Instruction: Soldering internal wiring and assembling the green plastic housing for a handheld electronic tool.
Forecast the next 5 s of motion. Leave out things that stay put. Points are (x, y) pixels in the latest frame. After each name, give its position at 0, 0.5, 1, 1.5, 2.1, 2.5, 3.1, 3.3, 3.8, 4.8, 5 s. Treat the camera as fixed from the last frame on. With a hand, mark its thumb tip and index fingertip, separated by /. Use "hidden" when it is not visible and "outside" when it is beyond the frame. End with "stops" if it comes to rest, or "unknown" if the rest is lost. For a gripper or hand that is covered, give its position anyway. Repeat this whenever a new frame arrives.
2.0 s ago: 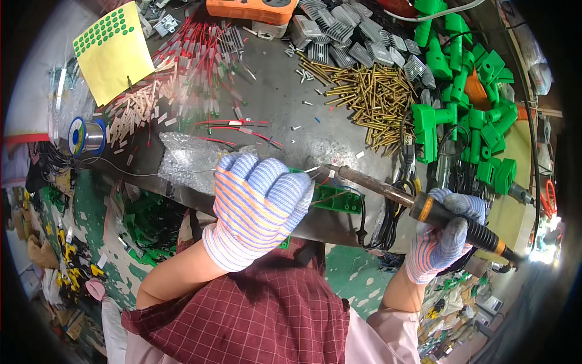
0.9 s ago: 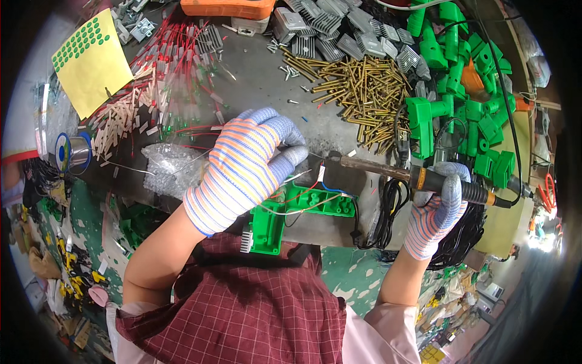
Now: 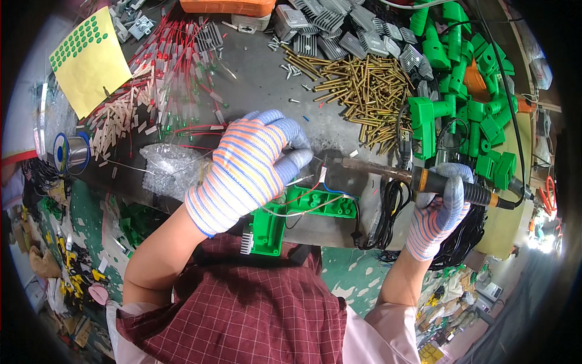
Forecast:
soldering iron with black and orange handle: (421, 179) (445, 195) (412, 268) (400, 274) (401, 272) (401, 273) (456, 170) (404, 36) (337, 10) stops
strand of solder wire: (159, 173) (141, 193) (159, 223) (161, 218) (163, 216) (163, 217) hidden hidden hidden hidden hidden
left hand: (301, 155)/(293, 147) (272, 146)/(265, 137) (277, 239)/(276, 240) (279, 233)/(279, 233) (281, 233)/(283, 228) (282, 234)/(284, 230) (264, 48)/(263, 18) (249, 197)/(245, 178) (292, 226)/(290, 205) (283, 208)/(282, 200) (283, 208)/(283, 200)
right hand: (456, 181)/(448, 172) (479, 198)/(470, 186) (456, 272)/(453, 237) (436, 284)/(442, 247) (435, 284)/(447, 245) (434, 287)/(447, 246) (475, 194)/(471, 162) (401, 69)/(417, 49) (369, 122)/(377, 100) (316, 208)/(320, 198) (316, 210)/(320, 200)

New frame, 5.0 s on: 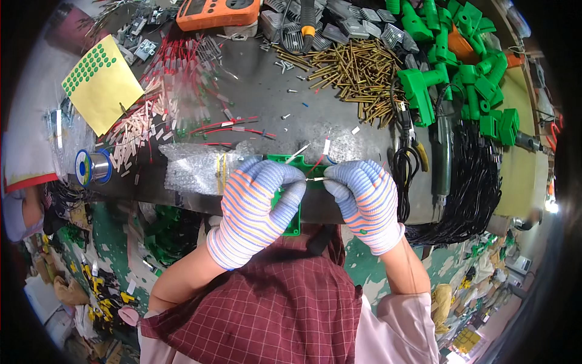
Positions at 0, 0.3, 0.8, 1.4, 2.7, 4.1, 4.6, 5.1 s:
left hand: (297, 187)/(294, 178) (299, 188)/(296, 177) (300, 190)/(295, 178) (304, 191)/(308, 173) (143, 65)/(140, 56) (242, 192)/(257, 171) (245, 204)/(236, 170) (243, 198)/(227, 177)
right hand: (327, 186)/(330, 174) (326, 188)/(331, 176) (322, 187)/(324, 174) (325, 187)/(326, 176) (371, 191)/(389, 168) (338, 241)/(340, 214) (364, 245)/(365, 230) (345, 235)/(347, 218)

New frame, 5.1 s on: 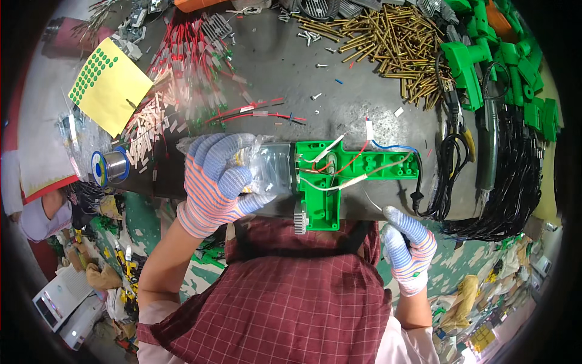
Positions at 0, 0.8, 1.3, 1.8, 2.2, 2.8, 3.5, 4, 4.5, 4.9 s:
green tool housing with wiring and bubble-wrapped blade: (317, 165) (312, 185) (311, 186) (312, 186) (313, 151) (316, 146) (321, 143) (321, 146) (323, 138) (321, 139)
small silver metal switch component: hidden hidden hidden hidden hidden hidden (350, 247) (340, 227) (347, 201) (338, 217)
left hand: (271, 191)/(249, 170) (266, 199)/(243, 192) (264, 200)/(249, 191) (264, 201)/(252, 192) (270, 180)/(248, 161) (305, 174)/(297, 131) (301, 173)/(304, 162) (301, 172)/(306, 166) (304, 169)/(308, 158) (302, 168)/(308, 159)
right hand: (383, 234)/(386, 215) (370, 242)/(358, 233) (366, 246)/(359, 237) (357, 247)/(346, 235) (334, 220)/(321, 189) (335, 207)/(325, 177) (336, 266)/(336, 212) (314, 238)/(346, 212) (349, 207)/(338, 181) (346, 214)/(331, 190)

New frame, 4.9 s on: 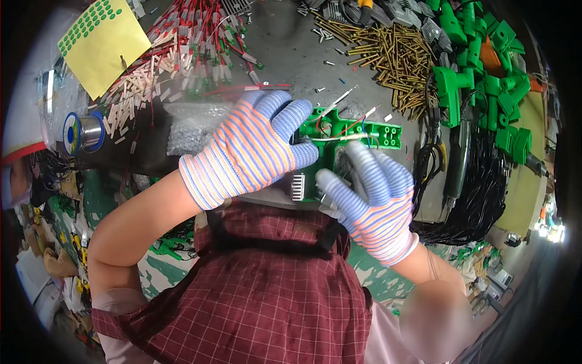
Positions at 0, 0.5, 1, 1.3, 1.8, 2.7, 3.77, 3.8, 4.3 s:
green tool housing with wiring and bubble-wrapped blade: (319, 130) (321, 130) (321, 127) (316, 117) (316, 117) (322, 119) stops
small silver metal switch component: (331, 206) (322, 184) (318, 185) (314, 174) (312, 170) (324, 173) stops
left hand: (294, 156)/(301, 148) (294, 155)/(301, 147) (292, 148)/(300, 139) (289, 136)/(298, 126) (280, 139)/(302, 128) (303, 193)/(311, 186) (199, 118)/(189, 100) (182, 83)/(172, 66) (249, 15)/(251, 9)
right hand: (334, 205)/(327, 179) (322, 209)/(320, 186) (322, 201)/(324, 185) (319, 195)/(326, 173) (317, 188)/(320, 168) (343, 161)/(343, 149) (372, 194)/(380, 175) (374, 194)/(381, 177) (396, 173)/(411, 152)

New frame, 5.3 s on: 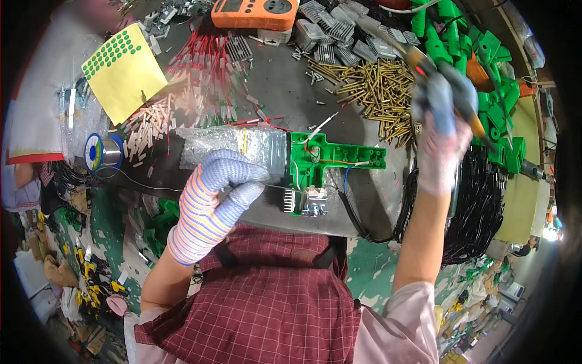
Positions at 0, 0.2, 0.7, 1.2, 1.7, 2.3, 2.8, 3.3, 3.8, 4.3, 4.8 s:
soldering iron with black and orange handle: (418, 60) (434, 171) (404, 181) stops
strand of solder wire: (159, 188) (170, 186) (175, 190) (175, 188) (178, 186) (181, 181) (178, 162) hidden hidden hidden hidden
left hand: (257, 188)/(259, 178) (268, 189)/(269, 180) (265, 183)/(270, 175) (269, 186)/(275, 175) (277, 189)/(285, 177) (279, 176)/(286, 166) (307, 114)/(308, 109) (320, 167)/(323, 162) (308, 172)/(320, 157) stops
right hand: (434, 85)/(439, 70) (462, 166)/(453, 158) (435, 171)/(426, 167) stops

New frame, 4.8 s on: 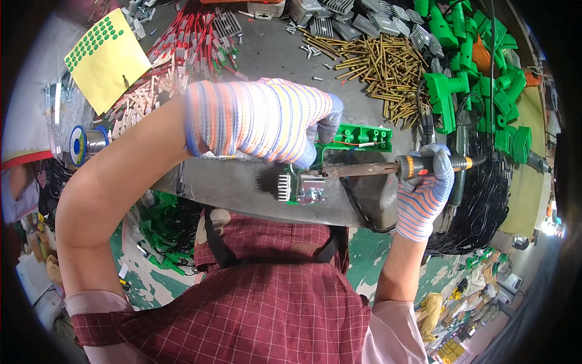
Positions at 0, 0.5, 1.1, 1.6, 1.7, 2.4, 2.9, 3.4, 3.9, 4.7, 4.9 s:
soldering iron with black and orange handle: (406, 167) (411, 167) (415, 172) (416, 174) (416, 174) (417, 173) (415, 173) (413, 170) (413, 171) stops
strand of solder wire: hidden hidden hidden hidden hidden hidden hidden (150, 172) (165, 177) (165, 166) (166, 165)
left hand: (303, 155)/(318, 133) (304, 154)/(318, 134) (299, 160)/(309, 140) (297, 159)/(309, 139) (297, 159)/(309, 139) (298, 160)/(309, 142) (299, 159)/(308, 143) (278, 145)/(284, 126) (281, 173)/(296, 161) (287, 179)/(303, 168) (288, 180)/(304, 168)
right hand: (440, 156)/(432, 151) (445, 157)/(435, 152) (448, 164)/(438, 159) (450, 164)/(440, 158) (450, 164)/(441, 158) (451, 164)/(442, 157) (448, 164)/(440, 157) (444, 162)/(437, 155) (445, 163)/(437, 156) (446, 166)/(439, 162) (446, 164)/(440, 161)

